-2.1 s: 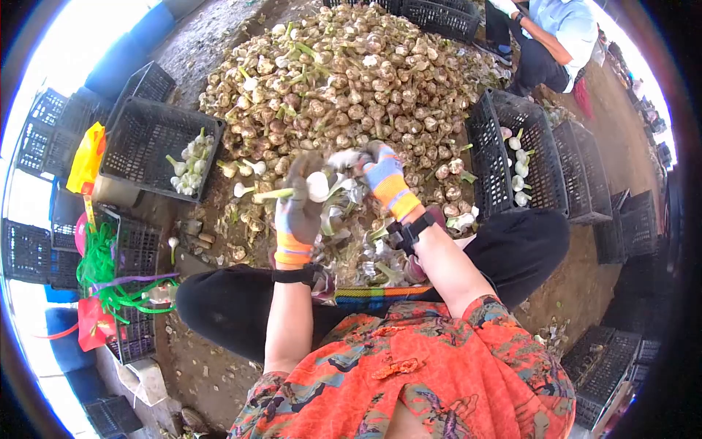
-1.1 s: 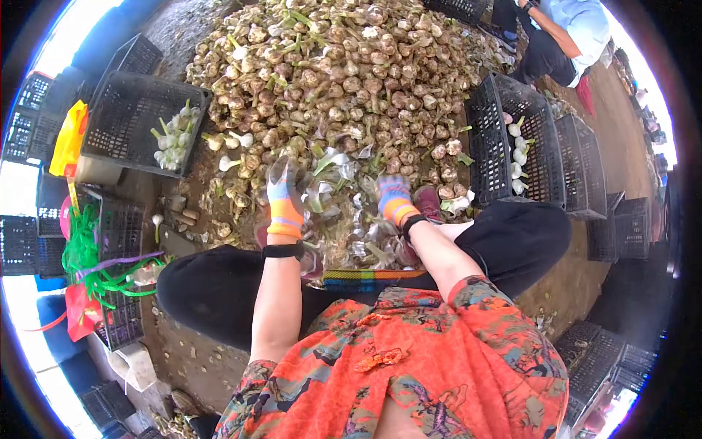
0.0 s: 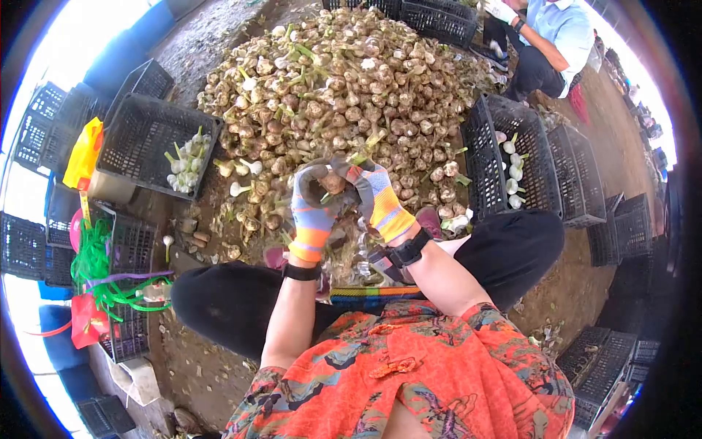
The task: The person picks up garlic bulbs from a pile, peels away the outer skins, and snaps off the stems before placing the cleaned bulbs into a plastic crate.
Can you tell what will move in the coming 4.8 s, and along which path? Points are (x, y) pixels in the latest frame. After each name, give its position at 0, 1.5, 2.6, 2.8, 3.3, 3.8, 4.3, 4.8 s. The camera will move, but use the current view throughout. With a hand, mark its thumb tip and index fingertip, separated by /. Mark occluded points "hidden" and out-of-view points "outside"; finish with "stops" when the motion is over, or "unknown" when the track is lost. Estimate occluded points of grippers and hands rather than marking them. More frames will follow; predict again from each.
garlic bulb with stem: (332, 182) (328, 183) (322, 193) (335, 202) (322, 186) (327, 182) (307, 175) hidden
left hand: (349, 195)/(323, 170) (328, 180)/(321, 167) (349, 203)/(312, 160) (350, 214)/(328, 164) (333, 187)/(317, 169) (311, 177)/(321, 163) (292, 176)/(296, 165) (290, 176)/(294, 171)
right hand: (345, 167)/(341, 162) (355, 184)/(348, 169) (340, 189)/(340, 182) (344, 196)/(345, 187) (346, 197)/(346, 183) (352, 182)/(347, 179) (354, 205)/(348, 202) (384, 212)/(382, 204)

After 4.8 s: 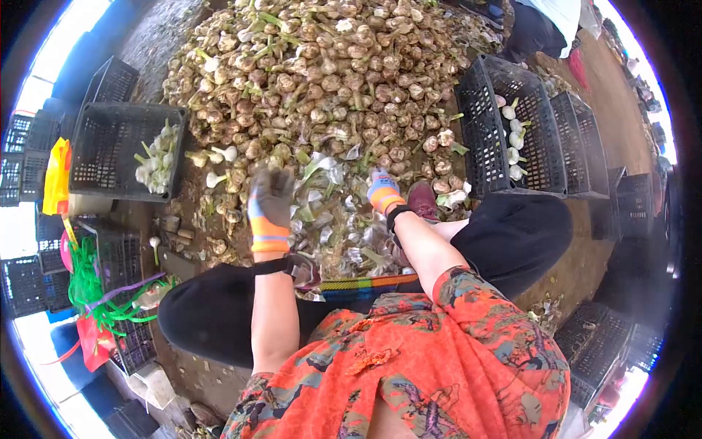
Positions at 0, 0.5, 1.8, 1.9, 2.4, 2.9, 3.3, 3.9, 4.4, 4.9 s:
garlic bulb with stem: hidden (312, 180) (305, 175) (309, 164) (310, 179) (307, 190) (291, 174) hidden hidden hidden
left hand: (259, 173)/(263, 165) (308, 176)/(310, 164) (289, 189)/(296, 158) (296, 191)/(287, 156) (319, 195)/(307, 159) (327, 202)/(305, 159) (280, 182)/(274, 164) (238, 171)/(246, 166) (315, 170)/(318, 154) (330, 183)/(304, 154)
right hand: (373, 191)/(370, 181) (330, 188)/(325, 175) (340, 173)/(335, 160) (342, 170)/(337, 155) (346, 163)/(340, 153) (335, 183)/(325, 169) (352, 149)/(348, 142) (388, 180)/(391, 173) (341, 171)/(340, 152) (334, 170)/(330, 157)

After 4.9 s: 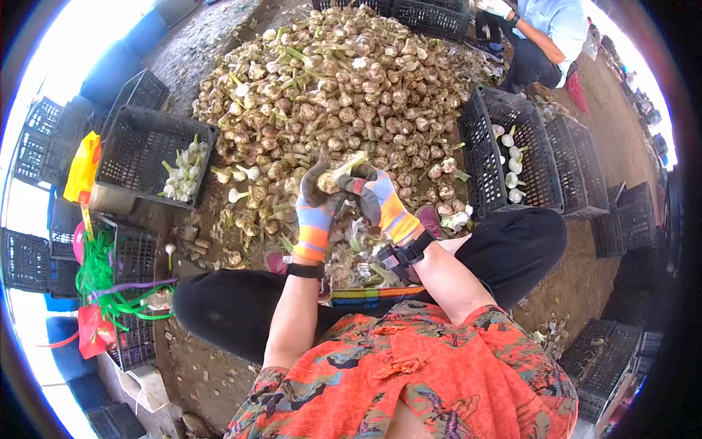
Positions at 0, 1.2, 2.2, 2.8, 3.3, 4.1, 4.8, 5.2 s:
garlic bulb with stem: (330, 181) (326, 186) (322, 182) (318, 182) (186, 163) hidden hidden hidden
garlic bulb with stem: hidden hidden hidden hidden hidden (352, 183) (329, 183) (327, 176)
left hand: (345, 192)/(324, 167) (337, 193)/(323, 168) (320, 183)/(313, 169) (301, 179)/(306, 168) (217, 177)/(230, 157) (346, 196)/(330, 172) (335, 191)/(313, 166) (339, 196)/(315, 162)
right hand: (349, 178)/(346, 168) (368, 172)/(367, 164) (342, 183)/(341, 175) (363, 167)/(368, 160) (388, 233)/(388, 229) (368, 186)/(360, 184) (336, 173)/(332, 163) (352, 176)/(345, 159)

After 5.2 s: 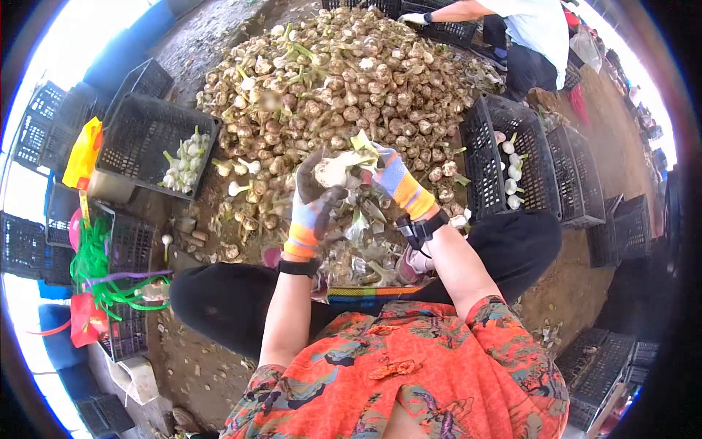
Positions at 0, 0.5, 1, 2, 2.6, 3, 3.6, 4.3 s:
garlic bulb with stem: (330, 172) (317, 175) (323, 186) (344, 200) (523, 191) stops
left hand: (344, 192)/(320, 157) (328, 176)/(315, 161) (340, 192)/(321, 157) (339, 178)/(328, 153) (323, 185)/(315, 176) (337, 194)/(328, 178) (347, 178)/(332, 156) (339, 176)/(326, 151)
right hand: (356, 172)/(350, 156) (346, 176)/(342, 164) (343, 186)/(340, 169) (371, 177)/(353, 178) (385, 194)/(385, 189) (381, 191)/(385, 183) (351, 159)/(347, 152) (359, 172)/(354, 157)

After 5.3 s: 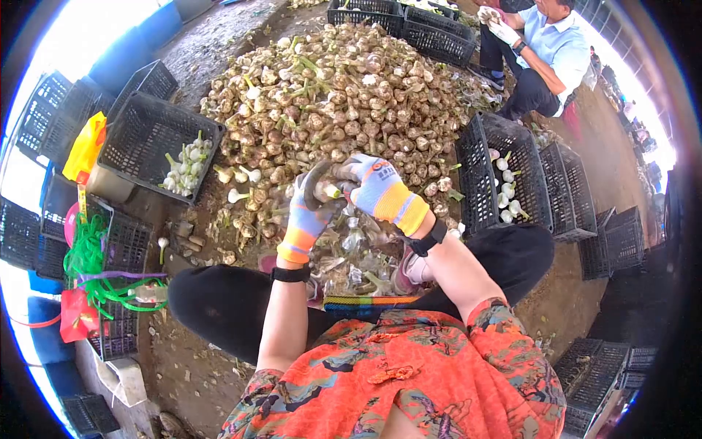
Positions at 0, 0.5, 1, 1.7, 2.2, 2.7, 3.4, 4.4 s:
garlic bulb with stem: (326, 190) (321, 181) (313, 183) (442, 146) (499, 174) stops
garlic bulb with stem: hidden hidden hidden hidden (364, 216) (338, 177) stops
left hand: (344, 204)/(326, 164) (323, 184)/(310, 167) (297, 178)/(309, 160) (344, 188)/(347, 181) (342, 197)/(343, 196) (344, 187)/(330, 169) (346, 192)/(329, 175) (339, 187)/(327, 172)
right hand: (346, 191)/(340, 172) (341, 190)/(345, 177) (361, 197)/(355, 191) (438, 173)/(428, 167) (370, 222)/(365, 208) (367, 183)/(359, 166) (357, 181)/(350, 170) (356, 182)/(351, 173)

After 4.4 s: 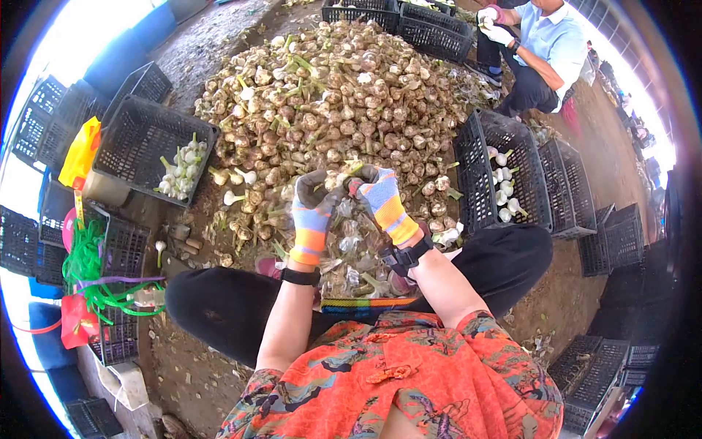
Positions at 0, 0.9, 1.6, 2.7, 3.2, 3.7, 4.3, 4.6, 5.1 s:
garlic bulb with stem: (336, 181) (336, 189) (334, 185) (327, 180) (323, 179) (317, 182) hidden hidden hidden
garlic bulb with stem: hidden hidden hidden hidden hidden hidden (368, 189) (332, 177) (331, 181)
left hand: (334, 190)/(321, 175) (343, 199)/(336, 173) (339, 197)/(327, 170) (322, 188)/(314, 177) (325, 190)/(315, 181) (304, 180)/(306, 169) (333, 190)/(324, 173) (340, 187)/(323, 162) (339, 193)/(319, 167)
right hand: (351, 185)/(346, 175) (365, 180)/(361, 169) (351, 186)/(352, 176) (345, 187)/(339, 172) (349, 191)/(344, 176) (357, 222)/(353, 212) (377, 191)/(370, 185) (348, 166)/(341, 165) (341, 174)/(336, 163)

